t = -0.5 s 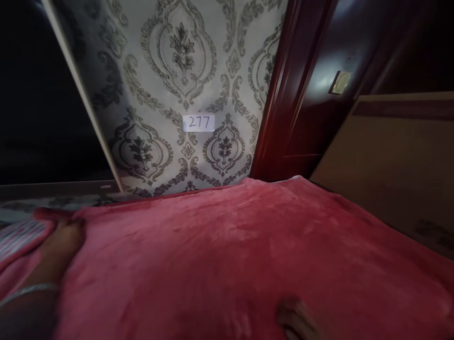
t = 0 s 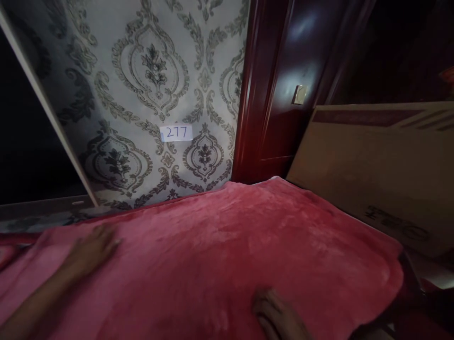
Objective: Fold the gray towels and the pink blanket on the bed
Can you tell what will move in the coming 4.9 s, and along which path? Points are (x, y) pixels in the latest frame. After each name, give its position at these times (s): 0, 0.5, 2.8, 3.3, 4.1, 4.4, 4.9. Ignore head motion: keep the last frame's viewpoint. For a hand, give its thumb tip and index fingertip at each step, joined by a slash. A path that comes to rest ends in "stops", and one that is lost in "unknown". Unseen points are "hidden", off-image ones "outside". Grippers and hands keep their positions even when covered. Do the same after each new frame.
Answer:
pink fleece blanket: (192, 274) (192, 278) (206, 237) (203, 246) (219, 239) (213, 244) (222, 241)
right hand: (260, 319)/(247, 311) (259, 313)/(252, 314) (335, 200)/(330, 195) (312, 195)/(312, 194) (294, 199)/(287, 196) (273, 190)/(269, 187) (268, 216)/(269, 219)

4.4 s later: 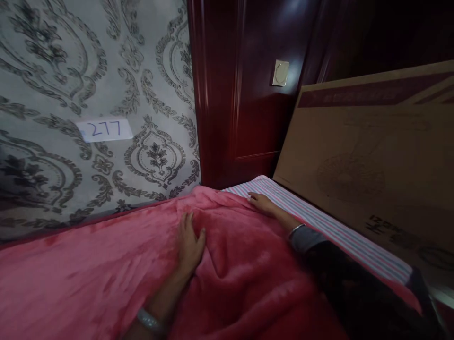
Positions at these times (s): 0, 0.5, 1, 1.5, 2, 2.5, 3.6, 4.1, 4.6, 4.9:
pink fleece blanket: (152, 279) (152, 283) (153, 281) (154, 277) (159, 270) (154, 275) (157, 278) (140, 308) (144, 300) (133, 336)
left hand: (200, 228)/(192, 213) (190, 223)/(181, 213) (190, 223)/(183, 213) (190, 223)/(183, 213) (190, 224)/(184, 216) (192, 224)/(185, 216) (193, 221)/(188, 212) (178, 222)/(180, 216) stops
right hand: (249, 199)/(246, 194) (225, 241)/(228, 244) (218, 223)/(222, 221) (222, 205)/(217, 202) (257, 174)/(255, 167) (255, 189)/(256, 179) (290, 204)/(289, 204) outside/(216, 316) unknown

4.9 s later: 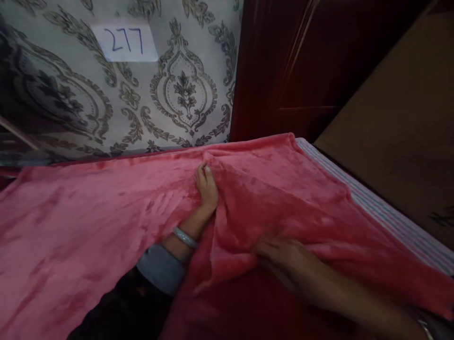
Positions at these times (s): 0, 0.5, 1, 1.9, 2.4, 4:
pink fleece blanket: (170, 241) (182, 221) (183, 204) (189, 196) (183, 201) (195, 198)
left hand: (204, 168)/(206, 163) (205, 167)/(205, 162) (211, 168)/(207, 162) (213, 168)/(208, 163) (214, 168)/(209, 164) (218, 165)/(211, 158)
right hand: (257, 252)/(254, 263) (310, 138)/(308, 130) (312, 161)/(310, 151) unknown

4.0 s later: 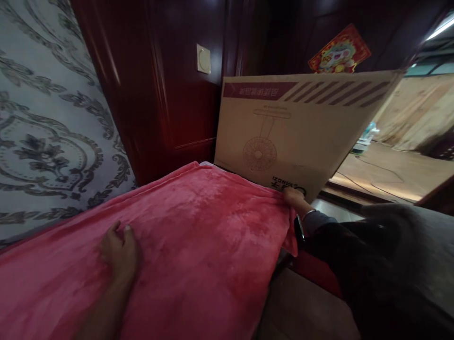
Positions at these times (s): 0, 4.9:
pink fleece blanket: (103, 288) outside

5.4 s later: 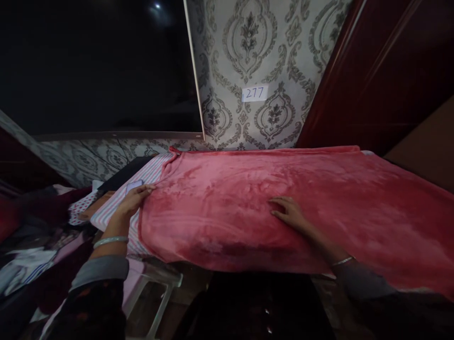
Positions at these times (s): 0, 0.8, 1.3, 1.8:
left hand: (156, 191)/(154, 189) (147, 184)/(146, 181) (153, 198)/(154, 196) (153, 213)/(158, 206)
right hand: (271, 210)/(268, 202) (247, 209)/(246, 202) (255, 201)/(254, 205) (253, 205)/(253, 207)

